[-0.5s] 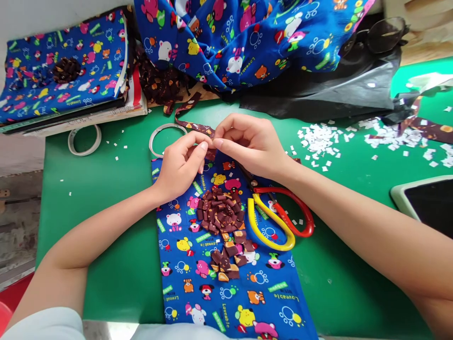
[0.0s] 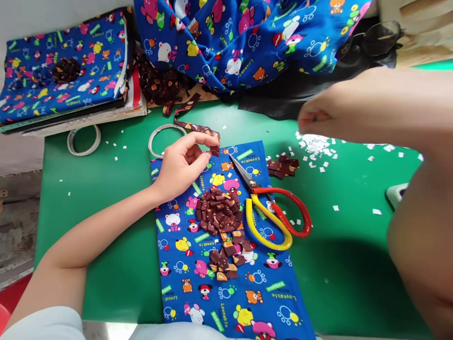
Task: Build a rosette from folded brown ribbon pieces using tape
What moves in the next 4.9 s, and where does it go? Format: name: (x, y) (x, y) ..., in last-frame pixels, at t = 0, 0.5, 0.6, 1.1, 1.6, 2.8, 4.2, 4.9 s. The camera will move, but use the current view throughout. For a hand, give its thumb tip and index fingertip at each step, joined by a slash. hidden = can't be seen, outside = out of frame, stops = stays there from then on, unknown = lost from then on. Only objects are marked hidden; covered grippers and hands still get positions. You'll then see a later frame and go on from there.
small brown ribbon piece: (214, 149) (219, 152) (217, 153) (214, 153) (216, 143) (213, 144) (211, 144) (217, 167)
left hand: (209, 156)/(216, 149) (207, 154)/(221, 151) (207, 154)/(220, 151) (225, 154)/(217, 150) (221, 145)/(212, 150) (222, 147)/(206, 154) (212, 143)/(205, 156) (217, 163)/(208, 175)

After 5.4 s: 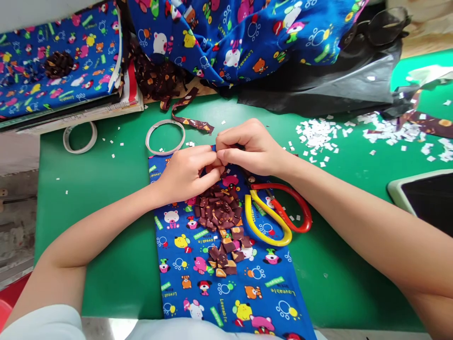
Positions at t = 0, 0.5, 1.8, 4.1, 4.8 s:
thin white tape roll: (166, 137) (166, 137) (196, 114) (190, 114) (188, 115)
scissors with red and yellow handles: (266, 201) (266, 201) (266, 201) (280, 121) (267, 137)
left hand: (216, 167)/(213, 176) (209, 155)/(211, 156) (201, 141)/(204, 133) (200, 131)/(193, 122) (196, 129)/(188, 122)
right hand: (217, 152)/(234, 162) (217, 151)/(232, 161) (219, 149)/(236, 158) (294, 122)/(288, 99) (247, 151)/(263, 125)

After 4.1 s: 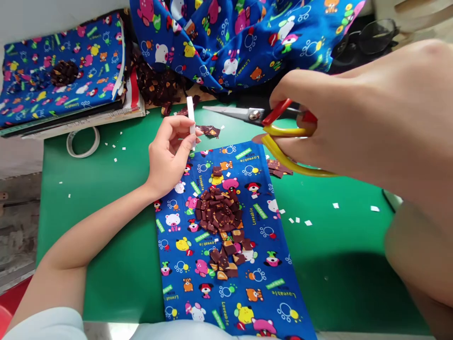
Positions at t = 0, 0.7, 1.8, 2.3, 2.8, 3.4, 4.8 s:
scissors with red and yellow handles: (277, 127) (265, 143) (264, 145) (264, 144) (263, 144) (263, 145) (252, 177)
left hand: (200, 136)/(194, 128) (197, 135)/(190, 128) (198, 139)/(197, 130) (199, 139)/(197, 130) (199, 140)/(199, 130) (201, 140)/(199, 131) (206, 151)/(211, 151)
right hand: (291, 128)/(285, 105) (247, 155)/(262, 130) (264, 146)/(263, 138) (259, 146)/(259, 138) (259, 146)/(265, 140) (256, 146)/(266, 142) (246, 177)/(272, 177)

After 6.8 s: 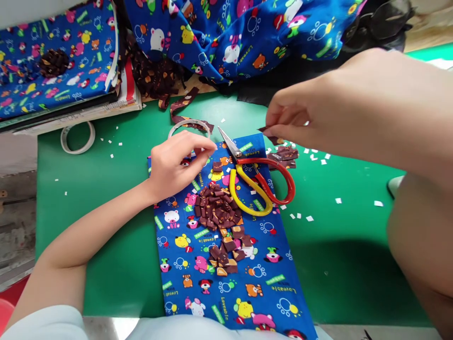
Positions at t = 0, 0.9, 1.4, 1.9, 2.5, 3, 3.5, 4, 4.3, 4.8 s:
left hand: (210, 151)/(214, 152) (207, 140)/(202, 137) (206, 141)/(202, 142) (210, 144)/(209, 145) (207, 148)/(208, 153) (206, 151)/(207, 155) (206, 150)/(208, 154) (206, 148)/(207, 152) (206, 147)/(205, 153) (205, 147)/(202, 150)

